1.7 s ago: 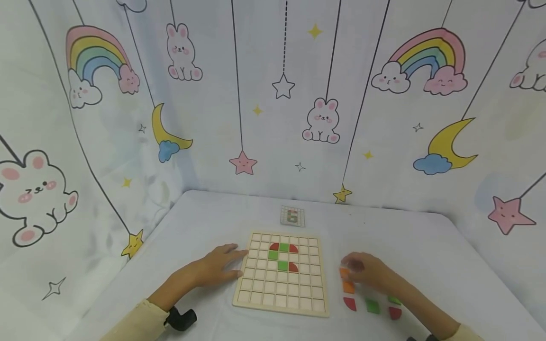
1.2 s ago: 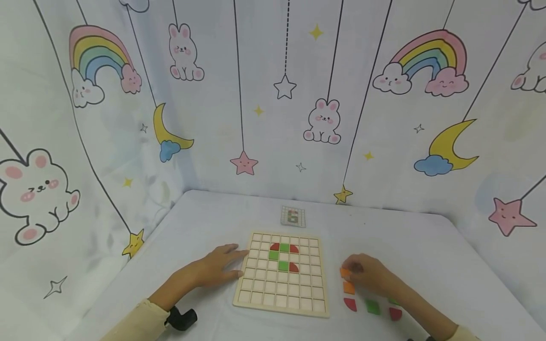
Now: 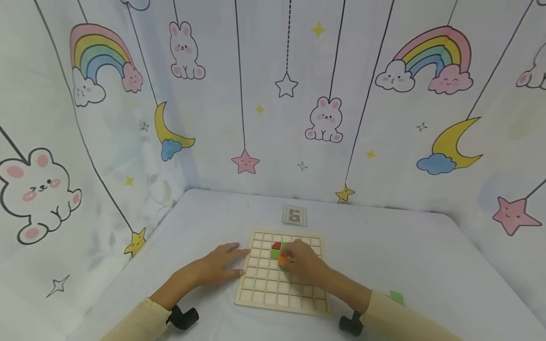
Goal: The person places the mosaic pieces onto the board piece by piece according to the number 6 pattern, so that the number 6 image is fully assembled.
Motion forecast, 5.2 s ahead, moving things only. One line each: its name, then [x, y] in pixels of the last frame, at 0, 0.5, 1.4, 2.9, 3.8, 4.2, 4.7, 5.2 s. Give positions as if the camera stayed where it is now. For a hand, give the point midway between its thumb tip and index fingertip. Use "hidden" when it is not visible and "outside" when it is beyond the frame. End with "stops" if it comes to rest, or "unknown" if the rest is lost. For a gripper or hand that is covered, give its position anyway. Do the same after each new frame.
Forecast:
green square tile: [397, 297] [397, 297] [397, 297] [397, 297] [398, 297] [397, 293] [361, 272] [311, 269]
right hand: [282, 263] [275, 269] [296, 264] [392, 292] [395, 298] [396, 296] [362, 273] [312, 272]

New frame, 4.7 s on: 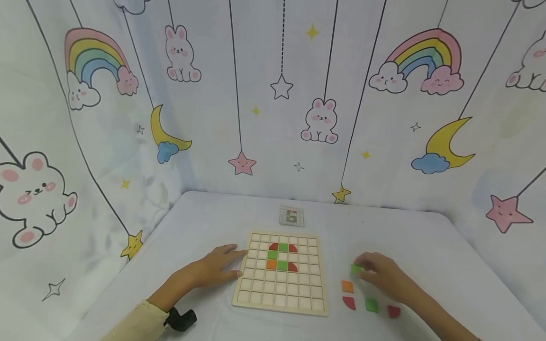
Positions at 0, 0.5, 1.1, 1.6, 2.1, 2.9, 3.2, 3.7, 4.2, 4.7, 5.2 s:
green square tile: [357, 271] [308, 269] [295, 277] stops
orange square tile: [347, 286] hidden hidden hidden hidden [347, 286] [347, 285] [344, 281] [316, 270] [279, 267] [270, 274]
right hand: [358, 272] [309, 272] [296, 283] [296, 282] [326, 270] [347, 287] [348, 289] [344, 283] [316, 273] [280, 270] [272, 279]

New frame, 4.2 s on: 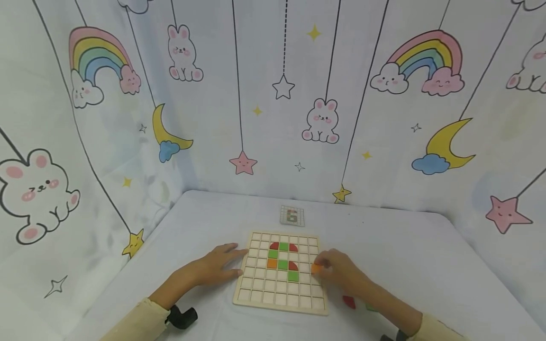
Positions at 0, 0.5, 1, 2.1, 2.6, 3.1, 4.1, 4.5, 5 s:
orange square tile: [317, 269] [279, 266] [271, 273] stops
red quarter-circle tile: [393, 312] [393, 312] [393, 312] [393, 312] [393, 312] [393, 312] [386, 296] [354, 281] [311, 283]
right hand: [317, 272] [280, 269] [273, 278] [319, 273] [367, 285] [392, 308] [383, 298] [354, 286] [310, 291]

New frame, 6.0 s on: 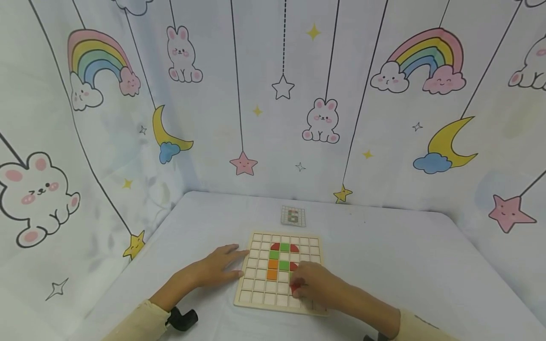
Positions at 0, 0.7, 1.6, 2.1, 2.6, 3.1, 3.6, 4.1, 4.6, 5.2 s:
green square tile: [373, 305] [373, 305] [373, 305] [373, 305] [373, 305] [373, 304] [372, 303] [362, 290] [323, 275] [286, 283]
right hand: [292, 295] [294, 293] [311, 281] [357, 283] [371, 306] [371, 307] [373, 307] [364, 293] [323, 279] [285, 288]

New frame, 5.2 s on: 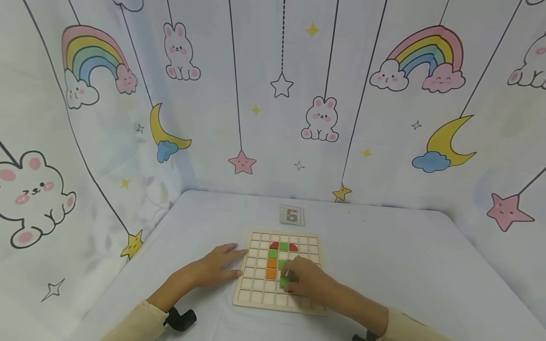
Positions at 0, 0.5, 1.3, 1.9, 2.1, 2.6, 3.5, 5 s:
red quarter-circle tile: [350, 301] [350, 301] [350, 301] [350, 301] [350, 301] [350, 300] [335, 286] [271, 284]
right hand: [284, 287] [281, 291] [293, 289] [345, 296] [352, 307] [352, 306] [334, 292] [272, 293]

